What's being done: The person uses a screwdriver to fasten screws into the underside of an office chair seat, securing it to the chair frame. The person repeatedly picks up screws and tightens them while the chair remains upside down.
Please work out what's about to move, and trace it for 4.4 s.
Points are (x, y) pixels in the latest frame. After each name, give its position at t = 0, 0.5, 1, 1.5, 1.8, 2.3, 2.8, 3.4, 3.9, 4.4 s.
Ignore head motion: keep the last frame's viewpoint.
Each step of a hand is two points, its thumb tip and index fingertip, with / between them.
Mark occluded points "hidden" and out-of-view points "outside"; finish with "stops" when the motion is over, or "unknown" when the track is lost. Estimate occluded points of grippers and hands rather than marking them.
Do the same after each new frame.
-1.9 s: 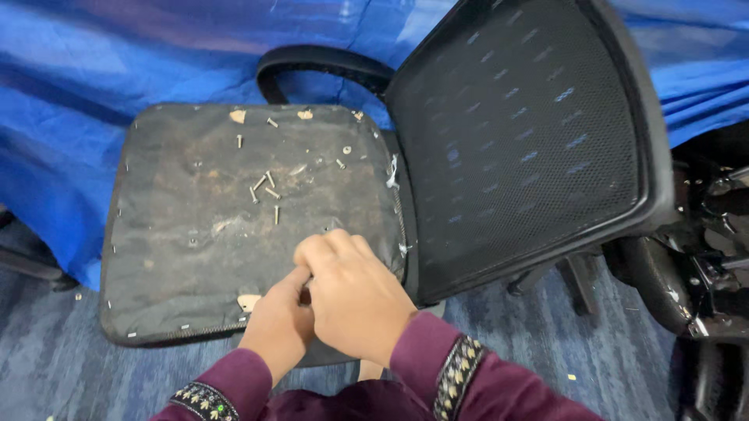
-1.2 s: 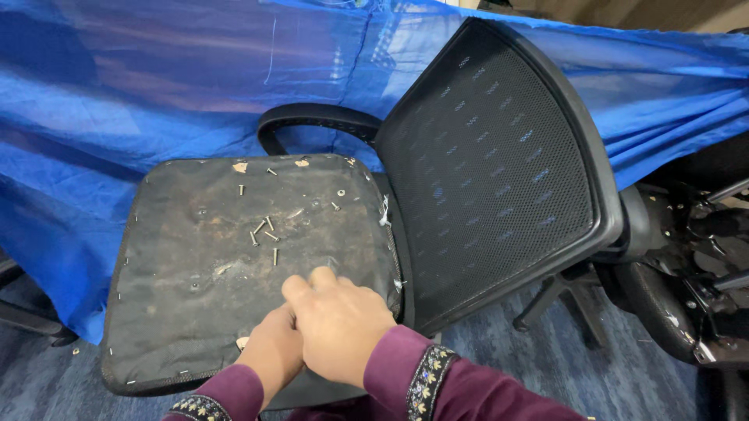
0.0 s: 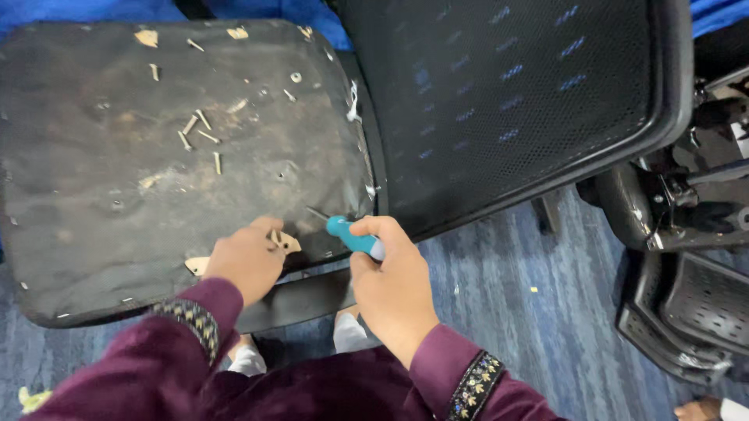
teal and grey screwdriver: (349, 233) (346, 248) (376, 232) (395, 249) (393, 248) (389, 247) (371, 251) (358, 242) (349, 244) (373, 255)
long metal screw: (275, 239) (265, 219) (257, 202) (215, 226) stops
left hand: (277, 248)/(277, 225) (267, 258)/(267, 253) (263, 253)/(257, 219) (290, 267)/(286, 244) (359, 285)/(334, 276) (361, 289)/(329, 282) (347, 286)/(338, 269) (358, 260)/(359, 225) (359, 255)/(346, 230) (299, 276)/(287, 245)
right hand: (361, 256)/(360, 231) (354, 275)/(352, 252) (388, 253)/(386, 232) (405, 260)/(404, 239) (403, 262)/(402, 239) (398, 264)/(398, 237) (380, 267)/(365, 247) (370, 258)/(357, 221) (372, 273)/(367, 236) (395, 269)/(375, 246)

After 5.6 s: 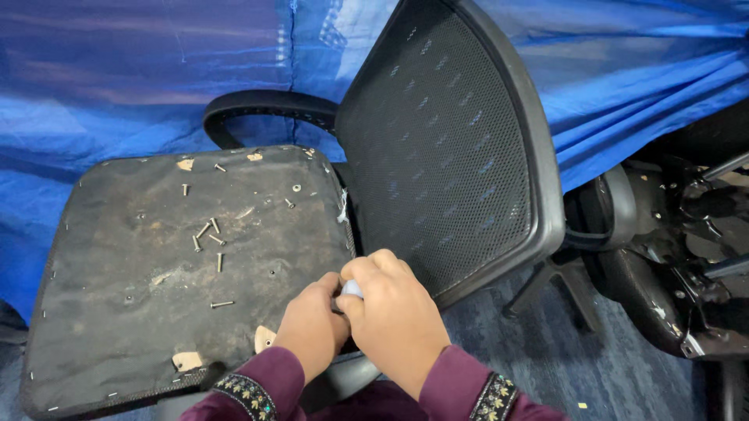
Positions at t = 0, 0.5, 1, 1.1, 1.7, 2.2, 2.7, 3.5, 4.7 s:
teal and grey screwdriver: (350, 290) (352, 286) (343, 289) (341, 282) (336, 285) (334, 290) (336, 277) stops
left hand: (350, 304)/(346, 286) (351, 309)/(353, 278) (345, 304)/(344, 272) (338, 304)/(338, 275) (347, 298)/(336, 270) (343, 303)/(339, 268) (330, 302)/(330, 270) (335, 302)/(325, 275) (330, 299)/(325, 269)
right hand: (348, 300)/(351, 288) (351, 283)/(347, 271) (346, 290)/(332, 277) (338, 293)/(342, 276) (337, 284)/(331, 270) (337, 292)/(323, 279) (330, 282)/(331, 266) (337, 280)/(325, 269) (333, 280)/(323, 266)

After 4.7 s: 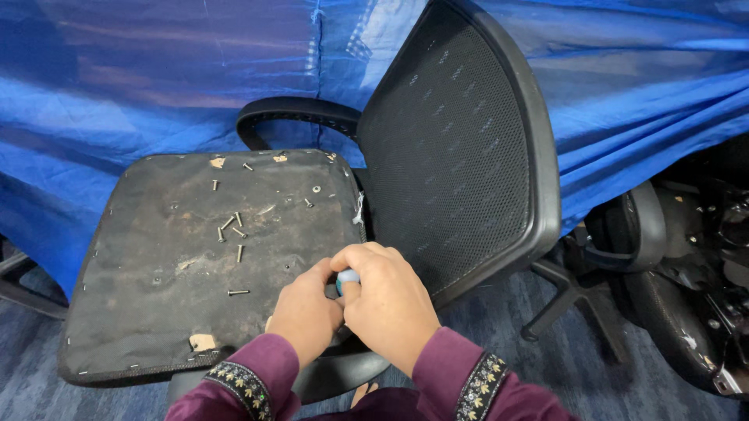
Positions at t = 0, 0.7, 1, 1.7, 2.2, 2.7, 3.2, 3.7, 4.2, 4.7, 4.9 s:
teal and grey screwdriver: (345, 281) (348, 279) (350, 275) (355, 275) (358, 273) (359, 273) (357, 274) (357, 273) (357, 269) (350, 269) (346, 268)
left hand: (344, 301)/(341, 272) (348, 297)/(341, 267) (345, 296)/(339, 270) (345, 299)/(348, 266) (348, 298)/(347, 270) (351, 296)/(348, 267) (353, 292)/(353, 258) (353, 291)/(350, 262) (354, 290)/(351, 262) (345, 283)/(351, 256) (342, 289)/(350, 253)
right hand: (345, 281)/(336, 267) (346, 275)/(334, 265) (346, 283)/(343, 270) (347, 283)/(347, 266) (352, 278)/(353, 268) (357, 279)/(352, 266) (359, 275)/(348, 261) (358, 274)/(349, 262) (360, 269)/(355, 255) (345, 273)/(346, 262) (343, 270)/(343, 255)

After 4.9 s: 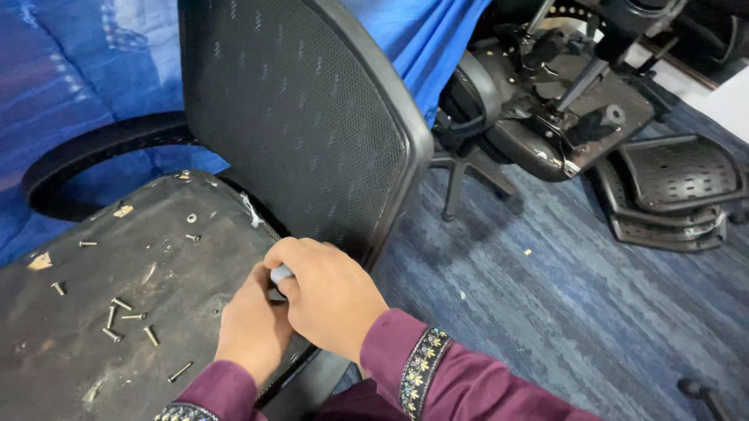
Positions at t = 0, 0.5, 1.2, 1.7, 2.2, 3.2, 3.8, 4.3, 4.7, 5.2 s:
right hand: (280, 281)/(271, 267) (272, 288)/(274, 275) (273, 289)/(271, 271) (276, 285)/(272, 267) (289, 294)/(273, 276) (280, 287)/(288, 273) (284, 303)/(276, 286) (281, 307)/(272, 292) (285, 291)/(289, 274) (285, 291)/(289, 267)

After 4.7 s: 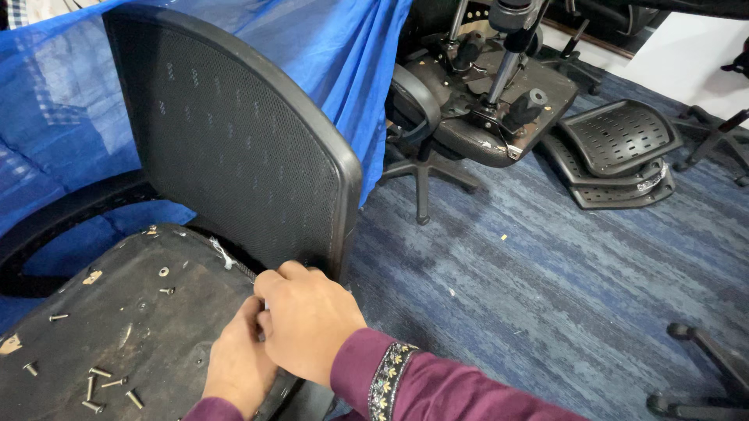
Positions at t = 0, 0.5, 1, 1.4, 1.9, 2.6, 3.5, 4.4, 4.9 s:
teal and grey screwdriver: hidden (260, 302) (264, 311) (263, 315) (261, 315) hidden (256, 304) (243, 304) (248, 305)
left hand: (280, 315)/(268, 297) (274, 315)/(261, 302) (279, 319)/(268, 301) (283, 322)/(269, 301) (282, 322)/(269, 299) (282, 324)/(269, 298) (271, 316)/(259, 290) (261, 321)/(247, 312) (264, 318)/(253, 302)
right hand: (266, 320)/(267, 303) (266, 321)/(266, 296) (269, 324)/(257, 316) (272, 330)/(256, 318) (268, 327)/(260, 315) (269, 335)/(251, 322) (260, 316)/(254, 303) (241, 317)/(237, 300) (240, 316)/(238, 304)

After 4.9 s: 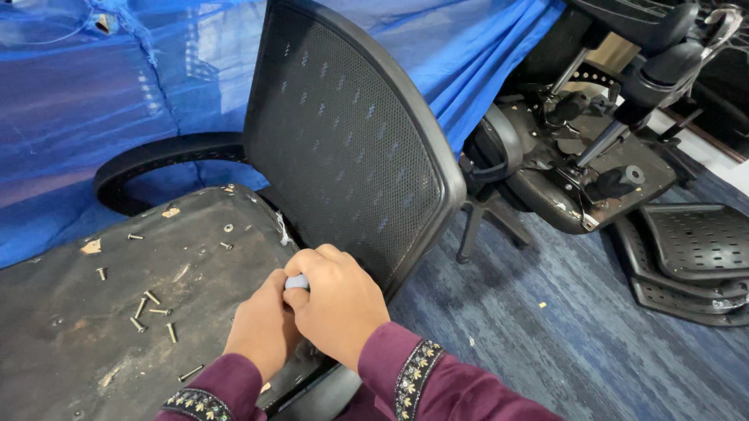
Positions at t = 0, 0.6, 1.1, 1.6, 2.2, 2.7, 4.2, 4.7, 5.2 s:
teal and grey screwdriver: (296, 283) (298, 295) (299, 288) (298, 290) (305, 289) (305, 289) (309, 290) (256, 307) (197, 369)
left hand: (304, 299)/(296, 281) (308, 299)/(300, 277) (301, 300)/(298, 276) (298, 304)/(293, 286) (300, 315)/(294, 290) (309, 309)/(302, 279) (317, 310)/(303, 293) (275, 312)/(243, 302) (216, 368)/(181, 366)
right hand: (294, 291)/(294, 279) (301, 295)/(289, 288) (303, 297)/(288, 284) (292, 302)/(292, 286) (297, 300)/(297, 287) (305, 297)/(295, 285) (309, 288)/(308, 283) (322, 320)/(322, 312) (314, 336)/(307, 328)

